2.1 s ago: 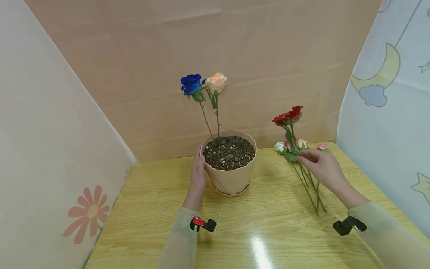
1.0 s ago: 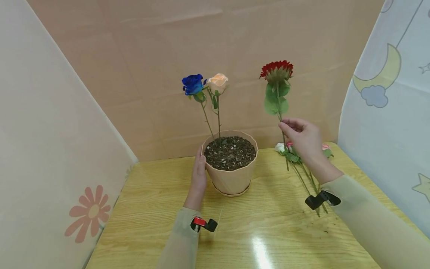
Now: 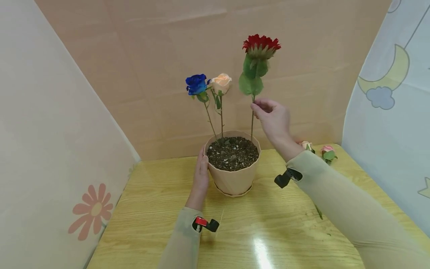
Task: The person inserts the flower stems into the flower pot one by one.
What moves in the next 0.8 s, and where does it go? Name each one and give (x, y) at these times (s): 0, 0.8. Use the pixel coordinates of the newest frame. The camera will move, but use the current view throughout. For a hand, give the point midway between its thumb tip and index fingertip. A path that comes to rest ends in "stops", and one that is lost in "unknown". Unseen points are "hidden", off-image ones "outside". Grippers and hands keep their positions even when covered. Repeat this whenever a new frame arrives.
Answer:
red flower with stem: (254, 90) (242, 98)
right hand: (256, 103) (244, 109)

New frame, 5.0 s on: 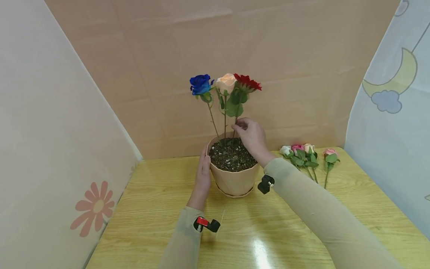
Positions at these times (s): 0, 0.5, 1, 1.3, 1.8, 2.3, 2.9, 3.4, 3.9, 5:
right hand: (237, 124) (240, 121) (238, 122) (237, 125) (236, 127) (236, 127) (236, 125) (239, 122) (254, 123) (305, 136)

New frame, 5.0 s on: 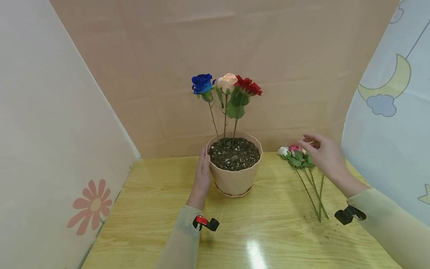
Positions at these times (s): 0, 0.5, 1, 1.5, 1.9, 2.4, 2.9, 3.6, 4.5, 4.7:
light pink rose with stem: (322, 181) (322, 181) (322, 181) (322, 181) (322, 181) (325, 179) (325, 179) (333, 174) (328, 153) (323, 144)
right hand: (306, 138) (330, 150) (338, 167) (335, 178) (333, 182) (330, 182) (331, 183) (338, 179) (327, 157) (323, 151)

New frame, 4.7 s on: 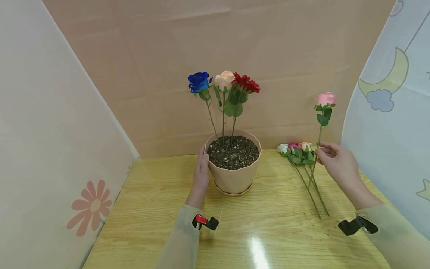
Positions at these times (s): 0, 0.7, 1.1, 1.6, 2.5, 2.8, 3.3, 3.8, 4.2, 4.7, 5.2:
light pink rose with stem: (319, 140) (304, 109) (298, 90) (276, 88) (259, 101) (256, 108) (254, 110) (253, 112) (254, 112) (257, 112) (261, 112)
right hand: (322, 148) (304, 125) (293, 111) (269, 109) (257, 118) (255, 124) (252, 127) (252, 128) (251, 129) (253, 130) (255, 128)

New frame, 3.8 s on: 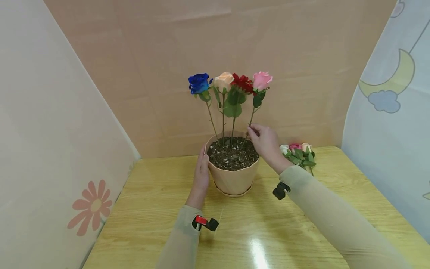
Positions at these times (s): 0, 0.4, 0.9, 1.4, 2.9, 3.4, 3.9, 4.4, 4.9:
light pink rose with stem: (253, 112) (253, 113) (256, 112) (260, 113) (244, 103) (247, 109) stops
right hand: (251, 129) (251, 129) (252, 130) (255, 128) (244, 119) (246, 126) (244, 127) (247, 126) (261, 122)

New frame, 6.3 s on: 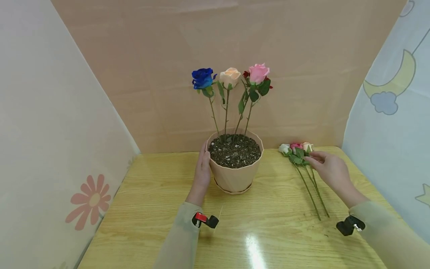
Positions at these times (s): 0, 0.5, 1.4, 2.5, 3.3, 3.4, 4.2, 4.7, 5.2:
white rose with stem: (300, 172) (300, 172) (300, 173) (300, 172) (302, 151) (303, 147) (301, 106) (285, 87) (252, 92)
right hand: (313, 156) (309, 169) (309, 178) (309, 179) (307, 157) (307, 154) (299, 125) (279, 109) (250, 108)

